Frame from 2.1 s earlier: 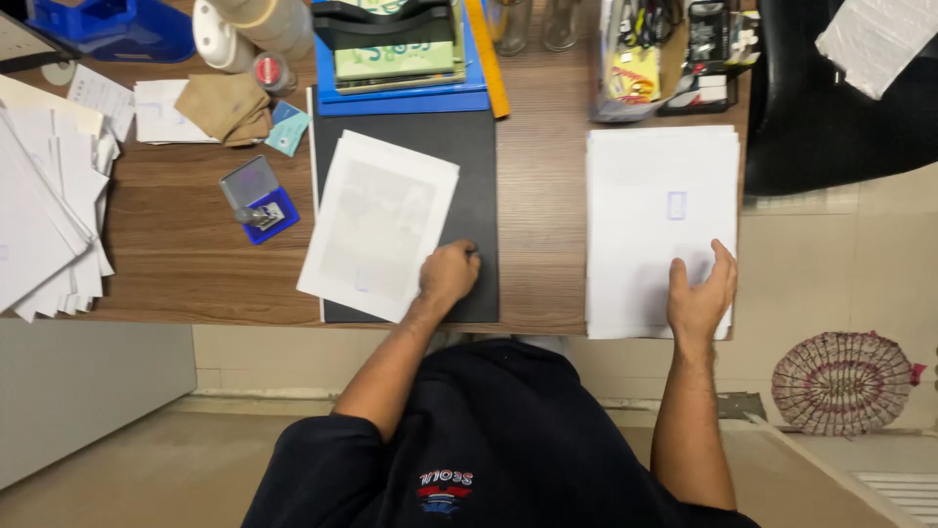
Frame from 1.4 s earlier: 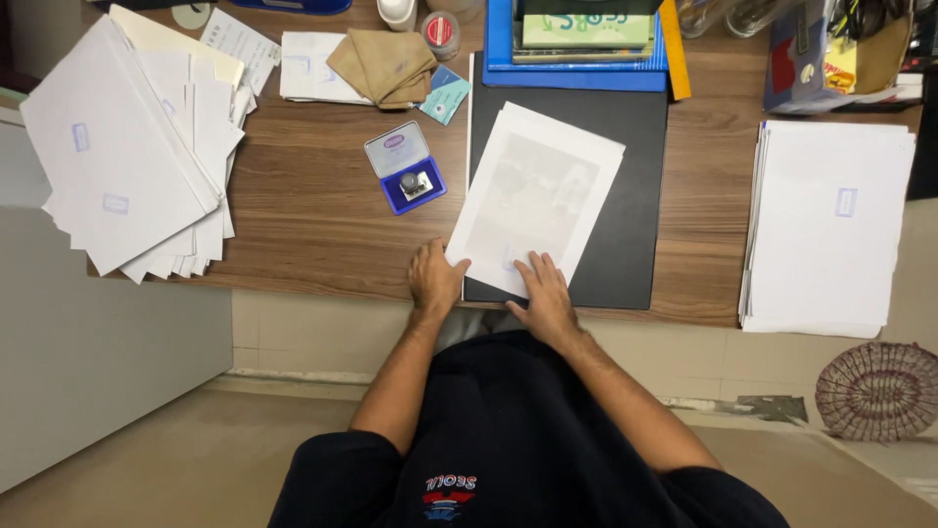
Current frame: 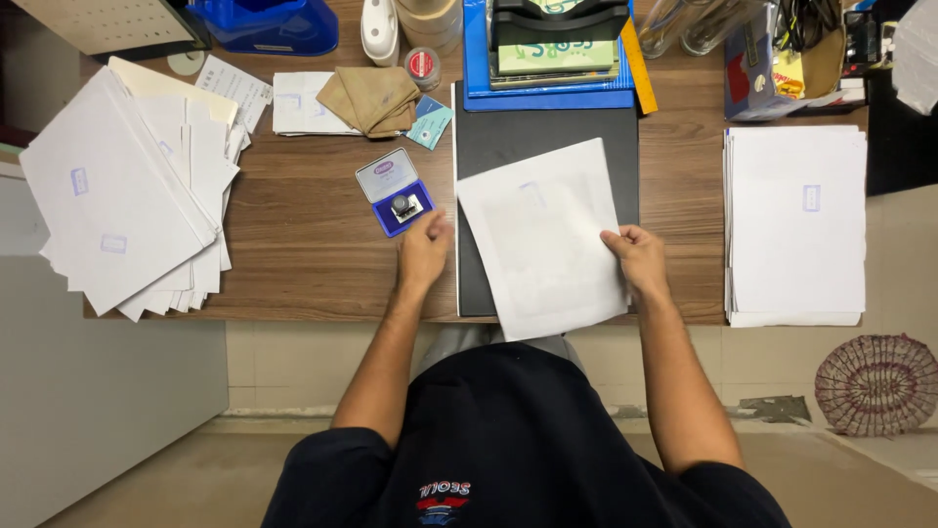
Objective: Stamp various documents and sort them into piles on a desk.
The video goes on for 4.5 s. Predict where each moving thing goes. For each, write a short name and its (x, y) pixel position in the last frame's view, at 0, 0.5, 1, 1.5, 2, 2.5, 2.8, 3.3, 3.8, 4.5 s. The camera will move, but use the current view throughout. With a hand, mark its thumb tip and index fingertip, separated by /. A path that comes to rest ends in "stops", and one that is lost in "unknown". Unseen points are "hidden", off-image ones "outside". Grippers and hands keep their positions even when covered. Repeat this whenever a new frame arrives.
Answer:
stapled photo printout: (544, 239) (559, 219) (547, 228) (548, 233) (541, 223) (540, 213) (539, 213) (544, 218) (520, 201) (519, 200)
left hand: (452, 227)/(443, 209) (484, 271)/(487, 265) (479, 261)/(473, 272) (477, 256)/(475, 266) (518, 279)/(516, 256) (552, 306)/(560, 288) (543, 280)/(547, 277) (543, 268)/(533, 270) (407, 180)/(407, 175) (365, 170)/(347, 152)
right hand: (602, 233)/(602, 236) (611, 231)/(606, 236) (597, 257)/(602, 248) (587, 267)/(590, 268) (568, 283)/(568, 291) (575, 269)/(574, 278) (583, 267)/(571, 276) (581, 267)/(563, 265) (588, 274)/(581, 270) (620, 265)/(620, 273)

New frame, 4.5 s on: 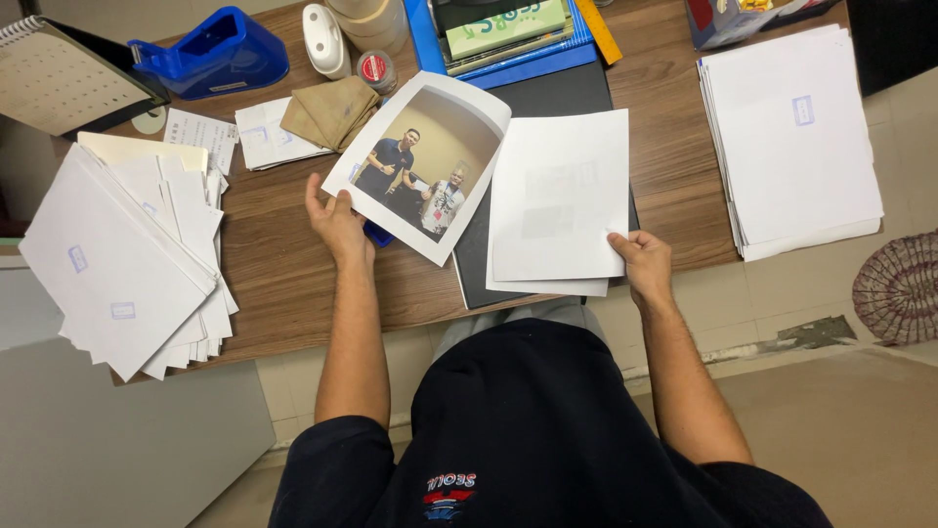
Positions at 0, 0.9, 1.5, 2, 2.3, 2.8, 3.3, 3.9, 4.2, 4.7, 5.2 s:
stapled photo printout: (498, 188) (534, 199) (531, 202) (531, 202) (518, 191) (533, 203) (549, 231) (552, 228) (568, 213) (649, 187) (785, 192)
left hand: (341, 188)/(320, 173) (553, 279)/(551, 255) (508, 227)/(508, 227) (472, 208)/(468, 210) (427, 181)/(423, 169) (488, 237)/(469, 205) (505, 283)/(498, 252) (505, 255)/(483, 222) (500, 223)/(478, 201) (570, 195)/(559, 165) (684, 222)/(681, 199)
right hand: (612, 233)/(614, 242) (569, 265)/(560, 271) (580, 244)/(568, 258) (584, 240)/(563, 253) (586, 242)/(564, 256) (602, 245)/(610, 234) (613, 260)/(629, 251) (598, 265)/(600, 250) (610, 263)/(605, 246) (687, 242)/(681, 218) (843, 203)/(846, 175)

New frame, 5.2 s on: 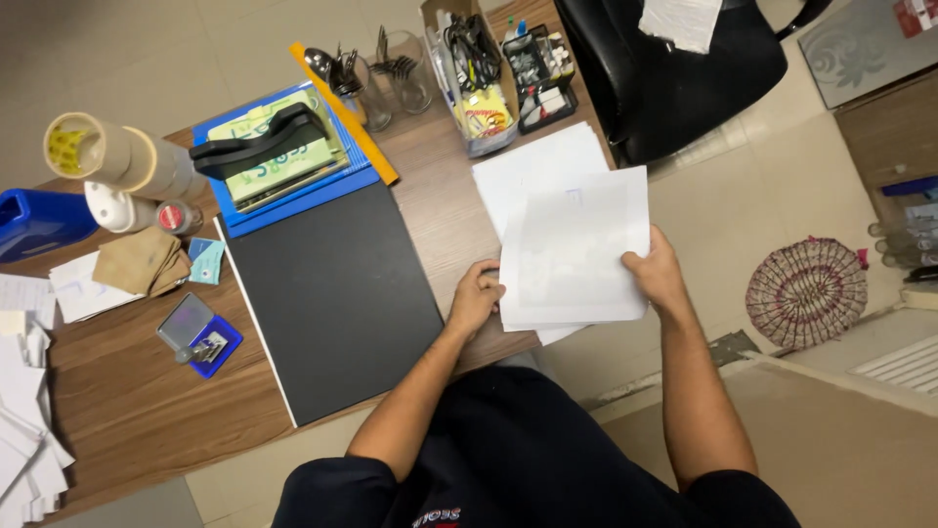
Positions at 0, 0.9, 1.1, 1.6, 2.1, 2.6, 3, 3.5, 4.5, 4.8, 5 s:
stapled photo printout: (575, 251) (573, 237) (574, 234) (579, 234) (582, 225) stops
white sheets with two stamp marks: (18, 440) (18, 440) (18, 440) (18, 440) (18, 440) (18, 440) (18, 440) (18, 440) (12, 438) (13, 460) (4, 449)
left hand: (503, 288)/(500, 266) (535, 295)/(516, 266) (537, 296)/(519, 268) (537, 301)/(516, 269) (450, 334)/(449, 319) (382, 377)/(385, 371) (342, 387)/(346, 377) (153, 430)/(141, 424) (88, 462)/(84, 452) (48, 482)/(44, 473) (40, 485)/(10, 479)
right hand: (625, 254)/(626, 226) (624, 228)/(637, 199) (618, 227)/(633, 200) (624, 225)/(648, 196) (482, 316)/(492, 291) (396, 376)/(396, 371) (374, 374)/(396, 387) (304, 407)/(317, 416) (230, 434)/(250, 440) (226, 443)/(238, 440) (162, 496)/(142, 442)

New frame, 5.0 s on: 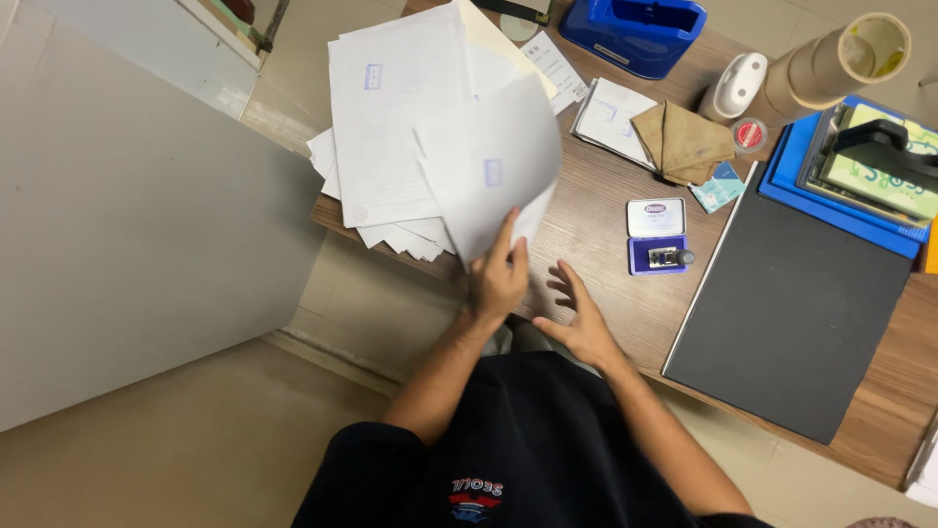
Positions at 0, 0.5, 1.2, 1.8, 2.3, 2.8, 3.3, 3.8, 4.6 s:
white sheets with two stamp marks: (488, 169) (604, 261) (793, 331) (768, 338) (801, 314) (785, 324) (791, 244) (768, 324) (815, 335)
left hand: (522, 236)/(516, 211) (666, 284)/(665, 242) (743, 284)/(741, 279) (699, 291)/(694, 284) (737, 261)/(737, 264) (726, 260)/(723, 256) (720, 189)/(725, 189) (721, 265)/(711, 255) (746, 277)/(730, 245)
right hand: (538, 320)/(561, 264) (668, 309)/(664, 292) (924, 409)/(869, 377) (803, 380)/(797, 373) (814, 369)/(829, 351) (793, 379)/(778, 371) (793, 374)/(778, 361) (789, 379)/(782, 356) (830, 376)/(818, 365)

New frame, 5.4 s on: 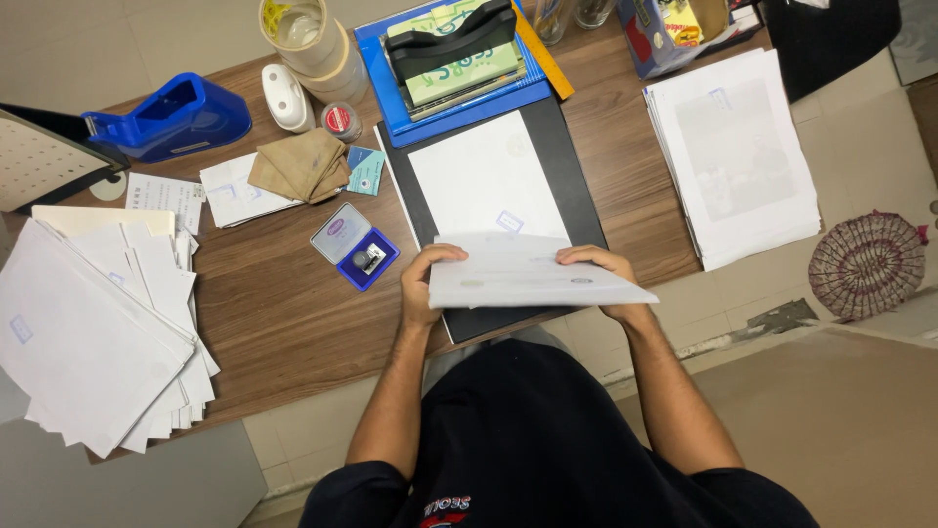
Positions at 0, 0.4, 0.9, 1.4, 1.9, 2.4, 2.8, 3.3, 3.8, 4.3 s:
white sheets with two stamp marks: (531, 274) (561, 260) (659, 183) (706, 176) (713, 180) (744, 162) stops
stapled document with yellow emblem: (490, 198) (490, 198) (490, 198) (490, 198) (490, 198) (490, 198) (503, 203) (536, 228) (497, 201) (528, 209)
left hand: (464, 270)/(459, 256) (467, 263)/(471, 256) (599, 218)/(596, 207) (651, 208)/(636, 182) (660, 207)/(631, 181) (621, 229)/(621, 219) (493, 276)/(477, 251) (500, 271)/(486, 241) (499, 290)/(484, 251) (494, 297)/(503, 270)
right hand: (570, 269)/(563, 260) (596, 256)/(591, 247) (715, 222)/(714, 202) (758, 202)/(764, 180) (750, 200)/(766, 170) (770, 187)/(783, 163) (660, 226)/(657, 211) (620, 274)/(638, 249) (588, 266)/(596, 243) (532, 304)/(531, 254)

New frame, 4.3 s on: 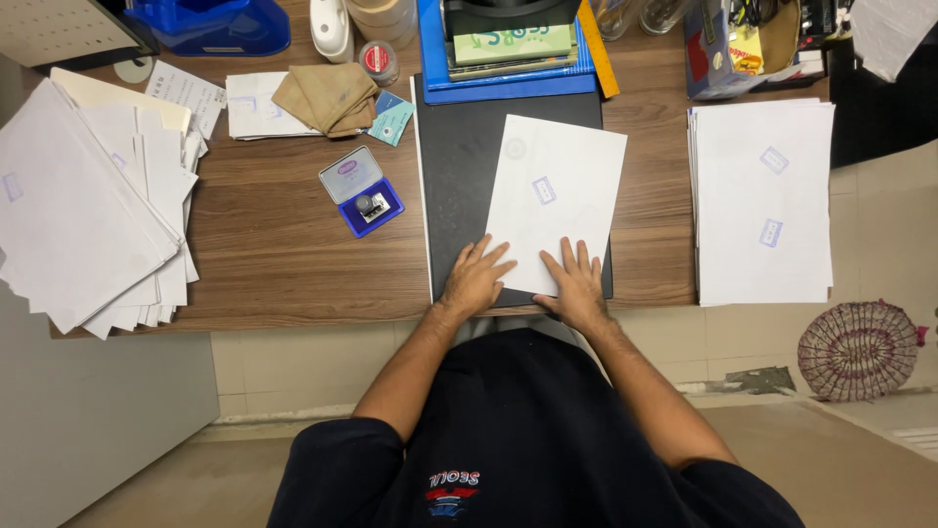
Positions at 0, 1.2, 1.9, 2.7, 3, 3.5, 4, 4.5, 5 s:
stapled document with yellow emblem: (554, 207) (583, 198) (595, 219) (586, 216) (563, 234) (552, 219) (551, 230) (565, 229) (565, 236)
small rubber stamp: (369, 205) (369, 205) (369, 205) (369, 205) (369, 205) (390, 212) (441, 222) (526, 245) (389, 218)
left hand: (500, 286)/(515, 262) (377, 218)/(362, 206) (546, 227)/(548, 219) (413, 241)/(411, 232) (390, 232)/(356, 212) (399, 217)/(382, 213) (444, 231)/(435, 227) (534, 247)/(521, 239) (393, 218)/(376, 214)
right hand: (536, 301)/(546, 252) (697, 226)/(708, 223) (643, 248)/(641, 238) (676, 177)/(675, 166) (649, 192)/(649, 181) (658, 213)/(659, 207) (653, 203)/(653, 195) (663, 202)/(664, 192) (659, 200)/(656, 190)

